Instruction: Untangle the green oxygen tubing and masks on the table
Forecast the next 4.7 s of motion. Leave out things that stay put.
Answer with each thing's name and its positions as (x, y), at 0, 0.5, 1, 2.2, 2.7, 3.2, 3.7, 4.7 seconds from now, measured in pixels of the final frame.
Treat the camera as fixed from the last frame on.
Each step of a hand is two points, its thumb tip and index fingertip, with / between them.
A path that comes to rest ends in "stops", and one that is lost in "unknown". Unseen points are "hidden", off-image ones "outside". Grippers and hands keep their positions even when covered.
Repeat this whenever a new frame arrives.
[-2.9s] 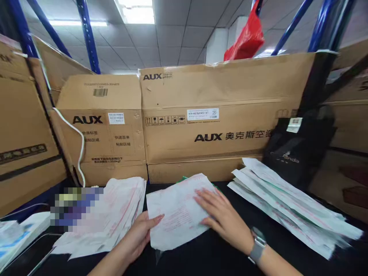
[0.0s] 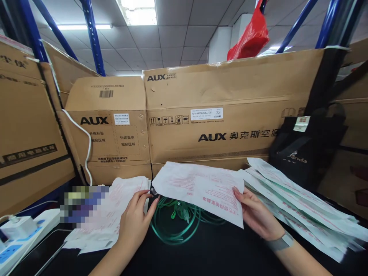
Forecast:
white printed pouch: (200, 190) (174, 199) (105, 212) (110, 212) stops
white printed pouch: (300, 195) (300, 195) (300, 195) (300, 195) (306, 200) (268, 187) (219, 171) (191, 233)
green oxygen mask with tubing: hidden hidden hidden hidden hidden hidden (219, 177) (188, 235)
left hand: (159, 203)/(157, 200) (167, 217)/(167, 198) (109, 197)/(106, 187) (150, 201)/(149, 183) (152, 202)/(152, 183) (152, 202)/(153, 183) (171, 220)/(168, 192) (179, 233)/(182, 229)
right hand: (232, 190)/(229, 185) (203, 230)/(199, 240) (205, 222)/(199, 230) (270, 181)/(271, 175) (279, 186)/(280, 188) unknown

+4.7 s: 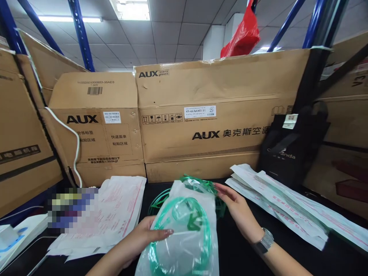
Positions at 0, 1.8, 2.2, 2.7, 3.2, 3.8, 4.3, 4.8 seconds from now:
white printed pouch: (183, 232) (99, 190) (102, 210) (108, 214) stops
white printed pouch: (308, 207) (308, 207) (308, 207) (308, 207) (308, 207) (325, 212) (211, 195) (203, 203)
green oxygen mask with tubing: (181, 234) (210, 191) (209, 187) (207, 194) (207, 194) (207, 194) hidden hidden
left hand: (172, 232)/(175, 228) (97, 225)/(111, 200) (127, 222)/(123, 203) (174, 237)/(182, 214) (167, 224)/(171, 202) (169, 226)/(173, 203) (163, 212)/(175, 207) (178, 219)/(178, 227)
right hand: (216, 192)/(212, 185) (220, 186)/(218, 185) (221, 185)/(222, 179) (242, 177)/(244, 178) (277, 181)/(275, 169) (286, 189)/(279, 189) (213, 208)/(196, 198) (190, 260)/(177, 226)

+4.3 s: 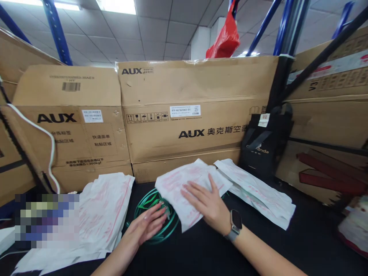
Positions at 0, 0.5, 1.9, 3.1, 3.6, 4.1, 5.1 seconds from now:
white printed pouch: (191, 190) (187, 198) (178, 202) (184, 214) (96, 192) (76, 223) (90, 213)
stack of empty white pouches: (89, 222) (89, 222) (89, 222) (89, 222) (89, 222) (89, 222) (96, 218)
green oxygen mask with tubing: hidden hidden hidden hidden (194, 187) (191, 188) (183, 191)
left hand: (149, 210)/(162, 205) (164, 216)/(164, 224) (148, 208)/(147, 205) (149, 210)/(145, 218) (69, 213)/(67, 218) (67, 245)/(69, 239) (103, 196)/(94, 186)
right hand: (197, 202)/(181, 194) (176, 253)/(164, 223) (200, 193)/(196, 192) unknown

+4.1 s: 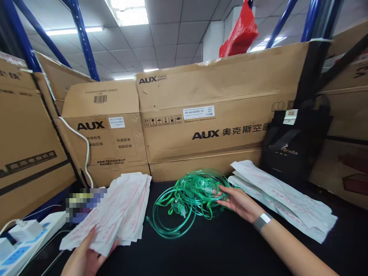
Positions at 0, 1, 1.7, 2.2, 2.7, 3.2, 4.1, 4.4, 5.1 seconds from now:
white printed pouch: (106, 213) (116, 206) hidden hidden hidden hidden hidden hidden hidden
stack of empty white pouches: (118, 212) (122, 210) (127, 210) (138, 209) (132, 203) (123, 195) (175, 210) (175, 210) (191, 219)
green oxygen mask with tubing: (206, 190) (198, 192) (200, 189) (202, 190) (202, 190) (202, 190) hidden hidden hidden
left hand: (101, 230)/(102, 226) (126, 192)/(119, 183) (121, 195)/(105, 197) (128, 195)/(112, 203) unknown
right hand: (217, 187)/(216, 187) (210, 193)/(209, 192) (214, 186)/(214, 187) (214, 186)/(220, 182) (212, 190)/(213, 182) (193, 259)/(183, 233) (201, 241)/(202, 183) (207, 243)/(196, 191) (208, 199)/(202, 190)

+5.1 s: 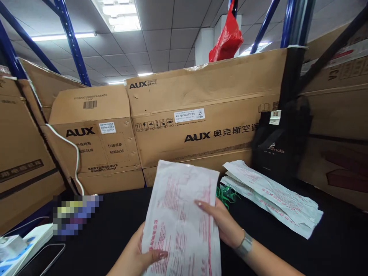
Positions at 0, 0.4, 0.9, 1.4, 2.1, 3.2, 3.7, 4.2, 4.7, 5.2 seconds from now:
stack of empty white pouches: (181, 222) (179, 225) (137, 222) (103, 220) stops
white printed pouch: (273, 194) (273, 194) (273, 194) (273, 194) (273, 194) (271, 190) (262, 160) (173, 210) (177, 219) (178, 228)
green oxygen mask with tubing: hidden hidden hidden hidden hidden hidden (249, 165) (175, 208) (177, 217) (179, 225)
left hand: (165, 249)/(161, 223) (150, 242)/(149, 238) unknown
right hand: (198, 201)/(193, 192) (203, 194)/(197, 187) (200, 192)/(193, 192) (199, 195)/(192, 197) (196, 197)/(190, 201) (252, 179)/(250, 177) (285, 162)/(274, 163) (197, 198)/(193, 195) (205, 194)/(200, 191) (196, 216)/(195, 221)

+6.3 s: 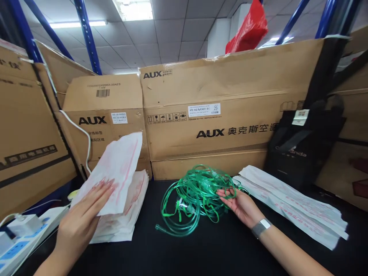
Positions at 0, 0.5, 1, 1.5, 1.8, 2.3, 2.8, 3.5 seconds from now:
white printed pouch: (112, 175) (117, 198) (118, 203) stops
white printed pouch: (293, 199) (293, 199) (293, 199) (293, 199) (291, 199) (291, 152) (190, 207) (188, 211)
left hand: (103, 208)/(111, 191) (112, 235)/(121, 209) (177, 223)/(188, 206) (168, 220)/(174, 201) (166, 216)/(173, 199) (167, 216)/(174, 205) (181, 235)/(181, 215) (163, 202)/(165, 197)
right hand: (223, 191)/(228, 189) (222, 189)/(223, 188) (222, 185)/(223, 193) (240, 181)/(240, 186) (265, 188)/(267, 186) (310, 168)/(299, 163) (217, 192)/(210, 190) (221, 192)/(217, 189)

